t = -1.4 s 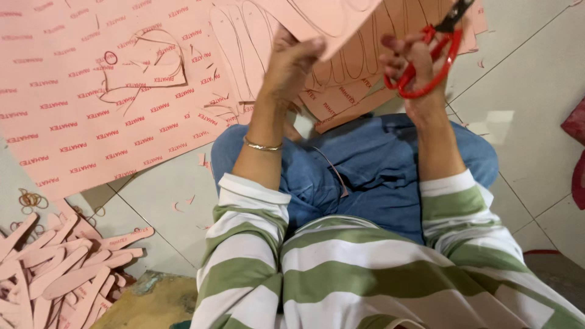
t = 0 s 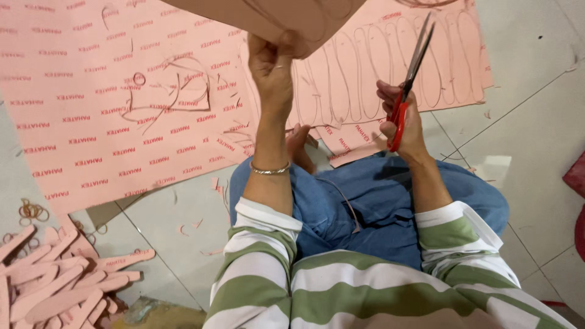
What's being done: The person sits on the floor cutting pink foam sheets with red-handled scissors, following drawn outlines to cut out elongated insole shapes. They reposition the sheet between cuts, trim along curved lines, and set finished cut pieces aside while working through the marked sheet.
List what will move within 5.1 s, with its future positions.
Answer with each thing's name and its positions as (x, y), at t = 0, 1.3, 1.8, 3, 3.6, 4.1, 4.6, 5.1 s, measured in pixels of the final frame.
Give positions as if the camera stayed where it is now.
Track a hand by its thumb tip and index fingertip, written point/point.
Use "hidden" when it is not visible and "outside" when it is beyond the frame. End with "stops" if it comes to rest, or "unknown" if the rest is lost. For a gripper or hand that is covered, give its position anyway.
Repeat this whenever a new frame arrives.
red-handled scissors: (407, 90) (523, 90) (442, 81) (408, 93) (409, 91) (408, 91) (409, 92) (415, 91)
pink foam sheet with drawn insole outlines: (270, 16) (362, 27) (256, 41) (262, 49) (253, 58) (254, 58) (246, 61) (272, 63)
left hand: (286, 36)/(278, 23) (351, 87)/(349, 73) (355, 76)/(359, 77) (370, 67)/(376, 76) (374, 71)/(378, 78) (374, 71)/(379, 80) (377, 78)/(378, 95) (356, 87)/(359, 80)
right hand: (385, 120)/(393, 87) (464, 90)/(492, 65) (419, 107)/(415, 85) (422, 115)/(387, 111) (405, 102)/(396, 113) (400, 103)/(398, 118) (403, 101)/(400, 116) (407, 100)/(408, 120)

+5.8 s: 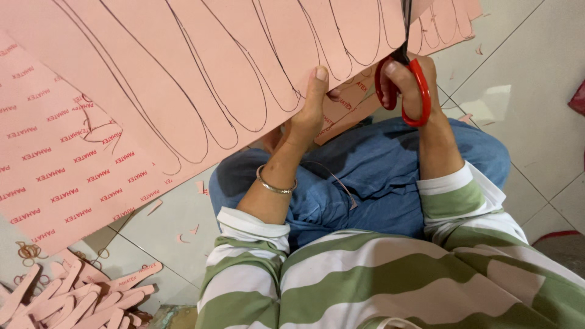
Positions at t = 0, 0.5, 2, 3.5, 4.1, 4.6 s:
red-handled scissors: (402, 57) (392, 52) (405, 81) (415, 92) stops
pink foam sheet with drawn insole outlines: (206, 59) (201, 57) (242, 63) (224, 76) (227, 75) (223, 70)
left hand: (323, 68)/(333, 80) (318, 64)/(327, 84) (324, 87)/(341, 94) (344, 103)/(358, 114) (349, 105)/(361, 123) (342, 103)/(353, 110)
right hand: (391, 63)/(386, 87) (384, 60)/(373, 76) (382, 61)/(372, 75) (398, 59)/(383, 78) stops

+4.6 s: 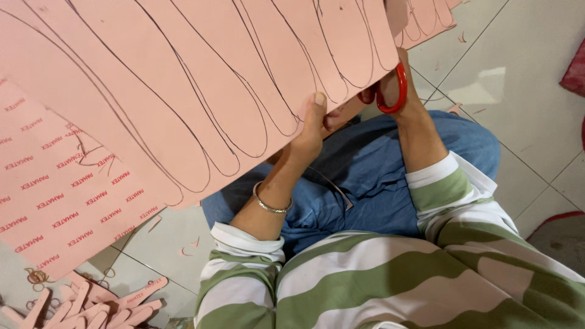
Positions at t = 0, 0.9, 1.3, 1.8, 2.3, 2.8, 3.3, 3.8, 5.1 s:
red-handled scissors: (395, 79) (389, 46) (376, 54) (410, 39) (412, 43) (417, 42) (419, 43) (429, 42) (443, 39)
pink foam sheet with drawn insole outlines: (197, 75) (140, 71) (181, 55) (227, 64) (221, 67) (219, 72) (217, 72) (221, 74) (223, 71)
left hand: (319, 96)/(332, 102) (246, 60)/(263, 75) (280, 72)/(291, 84) (322, 96)/(337, 103) (324, 100)/(337, 113) (330, 107)/(341, 122) (330, 109)/(344, 120) (334, 115)/(341, 134) (331, 118)/(334, 137)
right hand: (374, 46)/(359, 63) (414, 53)/(360, 66) (411, 53)/(352, 79) (427, 35)/(375, 19) (427, 37)/(377, 21) (428, 37)/(378, 33) (428, 41)/(376, 29) (443, 35)/(390, 23) (460, 42)/(410, 29)

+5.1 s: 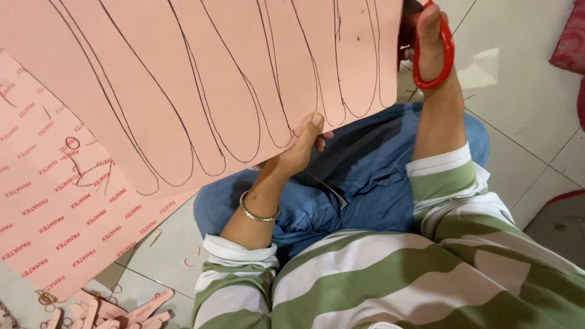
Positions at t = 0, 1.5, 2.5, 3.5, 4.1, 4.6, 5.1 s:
red-handled scissors: (420, 24) (420, 18) (421, 18) (417, 21) (415, 22) (391, 10) (308, 70)
pink foam sheet with drawn insole outlines: (206, 78) (211, 64) (195, 54) (181, 53) (180, 52) (144, 63) (114, 104)
left hand: (318, 114)/(324, 132) (306, 113)/(314, 128) (280, 115)/(286, 127) (261, 115)/(261, 119) (248, 114)/(250, 105) (222, 75)/(232, 79) (227, 67)/(255, 62)
right hand: (435, 24)/(387, 16) (436, 22)/(398, 38) (455, 32)/(395, 37) (455, 27)/(389, 40) (449, 23)/(404, 62) (405, 26)/(355, 29) (314, 104)/(297, 80)

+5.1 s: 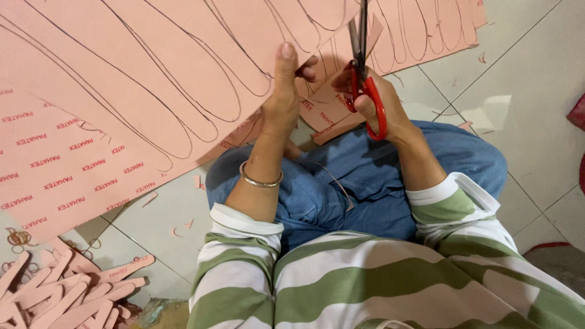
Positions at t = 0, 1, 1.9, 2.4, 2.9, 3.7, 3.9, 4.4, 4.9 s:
red-handled scissors: (360, 71) (368, 72) (374, 68) (378, 66) (381, 66) (386, 65) (386, 64) (392, 62) (392, 62)
pink foam sheet with drawn insole outlines: (165, 57) (174, 66) (172, 69) (171, 79) (172, 79) (181, 73) (181, 71) (189, 68) (186, 63)
left hand: (285, 49)/(307, 52) (299, 57)/(318, 69) (306, 62)/(328, 65) (315, 69)/(333, 82) (318, 70)/(338, 76) (326, 72)/(343, 77) (325, 74)/(340, 87) (332, 78)/(345, 84) (327, 75)/(342, 84)
right hand: (362, 104)/(342, 80) (375, 102)/(346, 84) (377, 92)/(358, 93) (377, 88)/(357, 80) (377, 84)/(368, 96) (390, 82)/(371, 91) (386, 80)/(375, 94) (396, 76)/(372, 86) (389, 76)/(381, 93)

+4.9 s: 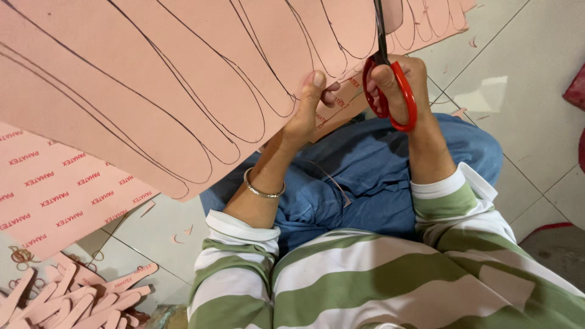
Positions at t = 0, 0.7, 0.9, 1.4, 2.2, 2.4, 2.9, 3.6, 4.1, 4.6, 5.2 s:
red-handled scissors: (382, 57) (392, 51) (393, 51) (388, 50) (394, 62) (398, 58) (404, 48) (403, 48) (409, 46) (420, 44) (415, 46)
pink foam sheet with drawn insole outlines: (174, 71) (189, 59) (194, 56) (189, 52) (170, 45) (195, 36) (235, 45) (231, 48) (239, 43) (246, 41) (271, 37)
left hand: (317, 74)/(333, 82) (326, 77)/(335, 95) (323, 82)/(329, 100) (317, 74)/(327, 85) (295, 51)/(310, 57) (297, 53)/(306, 66) (329, 76)/(336, 84) (329, 83)/(339, 96) (331, 86)/(341, 96) (338, 93)/(343, 103) (337, 93)/(347, 105)
right hand: (379, 71)/(373, 89) (392, 66)/(383, 89) (396, 67)/(384, 86) (391, 66)/(381, 89) (431, 72)/(376, 92) (449, 68)/(375, 90) (433, 62)/(384, 64) (404, 62)/(388, 71) (416, 58)/(392, 77) (442, 53)/(392, 47) (399, 47)/(394, 51)

